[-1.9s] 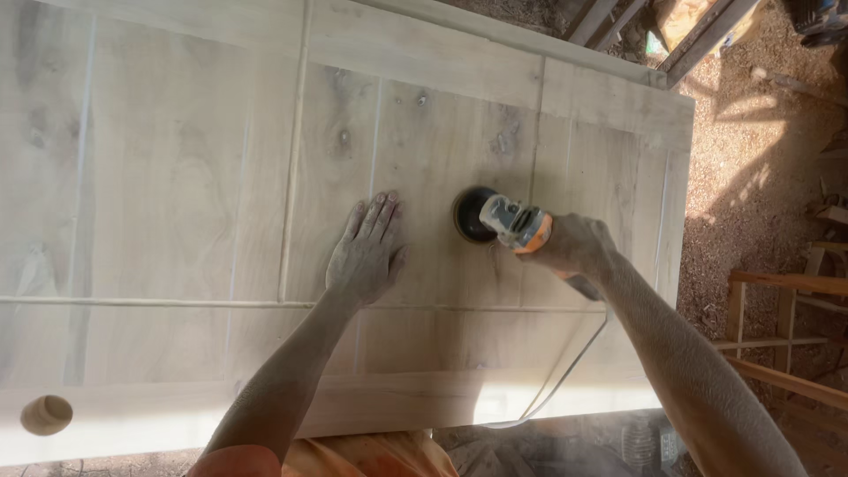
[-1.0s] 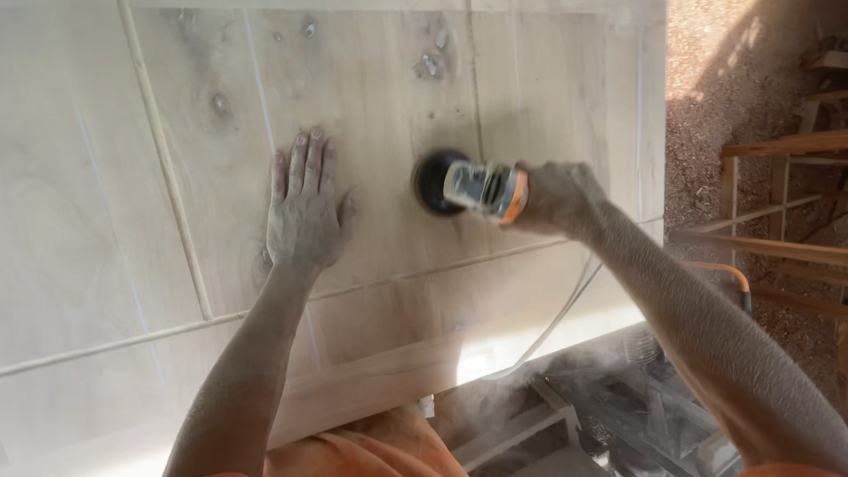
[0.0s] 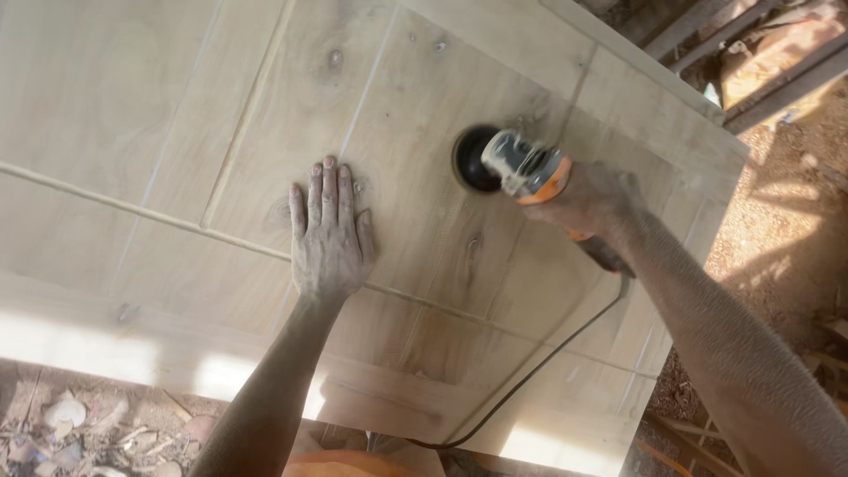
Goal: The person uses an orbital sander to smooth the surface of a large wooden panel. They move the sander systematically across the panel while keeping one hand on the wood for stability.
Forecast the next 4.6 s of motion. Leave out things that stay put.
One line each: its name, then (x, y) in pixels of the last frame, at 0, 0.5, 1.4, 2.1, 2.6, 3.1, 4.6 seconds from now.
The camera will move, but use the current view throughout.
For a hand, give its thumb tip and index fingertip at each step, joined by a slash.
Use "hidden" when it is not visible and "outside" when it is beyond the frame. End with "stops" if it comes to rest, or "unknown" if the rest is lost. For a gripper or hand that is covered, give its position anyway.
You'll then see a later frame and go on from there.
orange and grey corded disc sander: (543, 182) (514, 98) (592, 170) (631, 281) (630, 294) (622, 220) (588, 151)
left hand: (365, 214)/(338, 167) (361, 207)/(334, 163) (393, 188)/(352, 138) (543, 140)/(535, 89) (565, 115)/(566, 69) (496, 319)/(500, 274) (601, 144)/(575, 173)
right hand: (521, 212)/(551, 193) (505, 136)/(523, 107) (582, 197)/(613, 172) (614, 297)/(628, 281) (612, 309)/(630, 300) (601, 244)/(619, 231) (585, 192)/(591, 173)

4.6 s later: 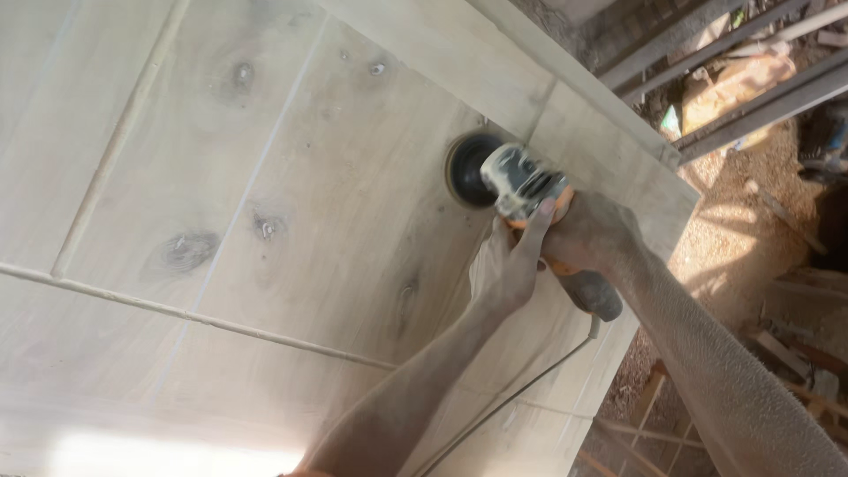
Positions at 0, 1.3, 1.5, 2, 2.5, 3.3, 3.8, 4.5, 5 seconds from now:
orange and grey corded disc sander: (537, 205) (568, 175) (582, 151) (558, 208) (583, 151) (573, 136) (485, 347) (533, 201) (421, 421)
left hand: (545, 211)/(523, 226) (584, 173)/(548, 186) (600, 133)/(558, 154) (569, 223)/(547, 227) (596, 148)/(561, 169) (592, 126)/(563, 141) (493, 361)/(486, 346) (444, 377)/(442, 316) (260, 329)/(231, 270)
right hand: (531, 249)/(540, 224) (556, 194)/(558, 177) (564, 165)/(570, 148) (554, 241)/(567, 198) (568, 177)/(572, 160) (554, 163)/(557, 153) (496, 379)/(478, 320) (508, 230)/(520, 213) (428, 460)/(445, 404)

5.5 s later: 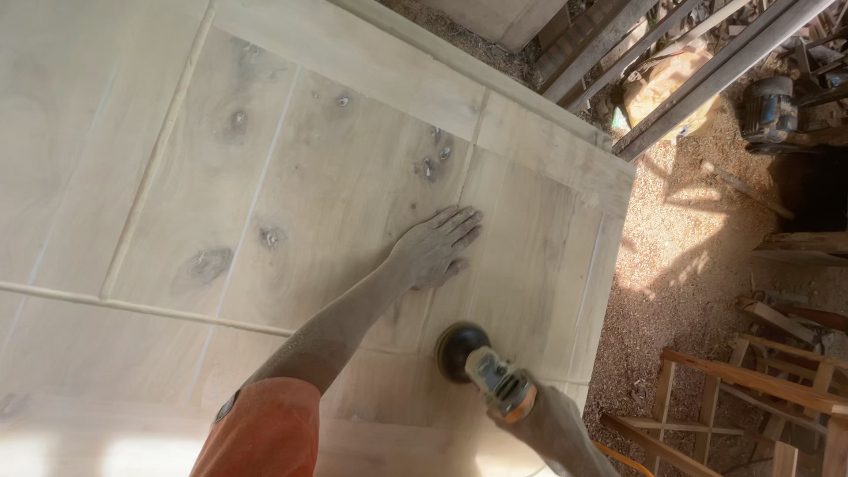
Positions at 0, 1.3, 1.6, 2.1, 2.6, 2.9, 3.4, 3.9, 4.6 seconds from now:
orange and grey corded disc sander: (509, 396) (438, 248) (411, 375) (466, 172) (455, 272) (434, 441) (510, 269) (524, 241) (576, 247)
left hand: (468, 261)/(477, 221) (307, 418)/(302, 366) (269, 324)/(243, 277) (277, 308)/(251, 260) (277, 297)/(258, 249) (345, 260)/(321, 213) (378, 329)/(345, 298) (446, 386)/(409, 363) outside/(523, 476)
right hand: (490, 415)/(508, 377) (426, 276)/(447, 251) (425, 396)/(428, 348) (453, 202)/(470, 177) (437, 302)/(450, 278) (436, 471)/(448, 418) (504, 295)/(519, 264) (508, 263)/(505, 246) (554, 261)/(550, 244)

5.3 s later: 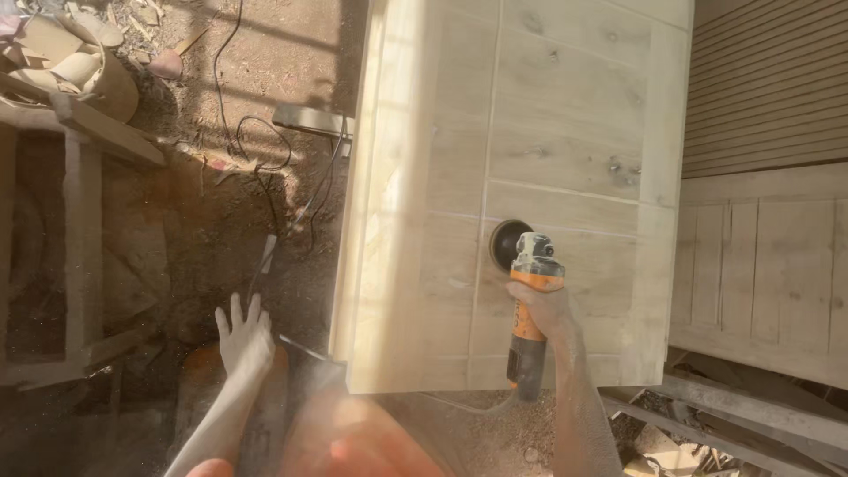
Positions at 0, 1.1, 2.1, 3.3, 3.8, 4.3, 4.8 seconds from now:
orange and grey corded disc sander: (534, 289) (608, 245) (621, 243) (478, 229) (596, 207) (563, 190) (633, 198)
left hand: (271, 324)/(264, 320) (483, 407)/(474, 406) (494, 419)/(482, 423) (475, 205)/(453, 226) (592, 177)/(566, 214) (564, 158)/(526, 195) (633, 176)/(601, 214)
right hand: (510, 288)/(516, 282) (591, 248)/(594, 243) (604, 250)/(608, 249) (467, 236)/(478, 239) (600, 234)/(587, 233) (567, 221)/(553, 225) (636, 227)/(624, 229)

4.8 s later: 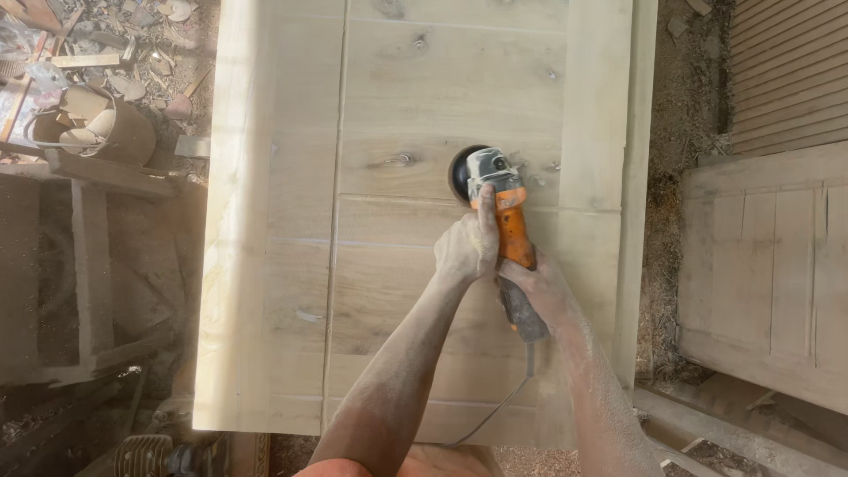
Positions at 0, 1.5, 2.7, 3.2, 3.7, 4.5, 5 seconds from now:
orange and grey corded disc sander: (506, 216) (570, 258) (533, 278) (566, 394) (525, 415) (429, 174) (457, 163)
left hand: (486, 190)/(491, 235) (577, 226)/(548, 275) (522, 258)/(519, 282) (450, 234)/(444, 185) (490, 152)/(487, 111) (295, 141)/(288, 104) (254, 124)/(232, 90)
right hand: (495, 257)/(497, 257) (536, 290)/(529, 297) (508, 267)/(557, 242) (537, 396)/(553, 382) (496, 416)/(515, 404) (404, 184)/(420, 176) (436, 168)/(453, 162)

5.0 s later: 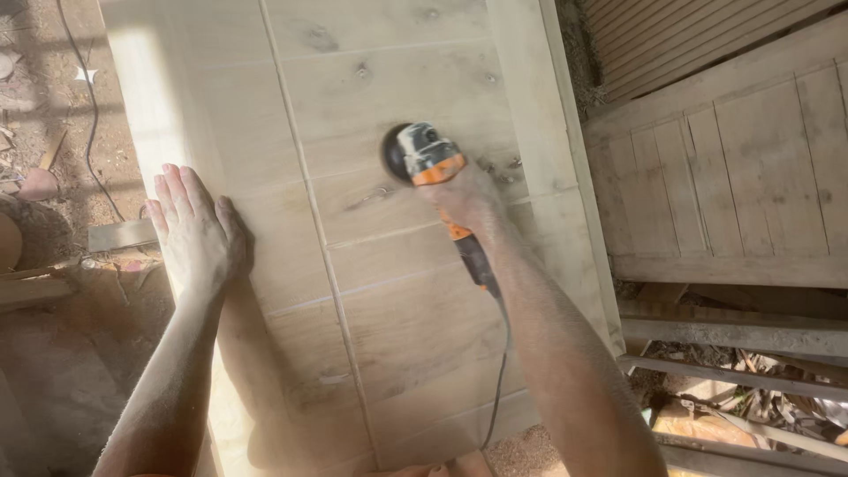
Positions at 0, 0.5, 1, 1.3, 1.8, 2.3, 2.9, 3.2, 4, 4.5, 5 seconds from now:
orange and grey corded disc sander: (439, 176) (592, 264) (478, 292) (333, 337) (500, 321) (556, 320) (328, 408) (398, 365) (591, 324) (384, 329) (563, 269)
left hand: (219, 196)/(175, 165) (474, 260)/(457, 214) (330, 323)/(302, 282) (190, 348)/(154, 316) (210, 324)/(164, 314) (212, 317)/(168, 310) (174, 336)/(178, 318) (177, 335)/(181, 317) (220, 329)/(177, 308) (377, 431)/(353, 388) (300, 332)/(264, 300)
right hand: (422, 187)/(432, 176) (573, 255)/(578, 248) (455, 311)/(468, 288) (309, 368)/(354, 332) (474, 340)/(493, 317) (533, 333)/(546, 317) (331, 434)/(360, 390) (388, 393)/(423, 359) (562, 324)/(572, 319) (360, 350)/(403, 327) (538, 273)/(551, 266)

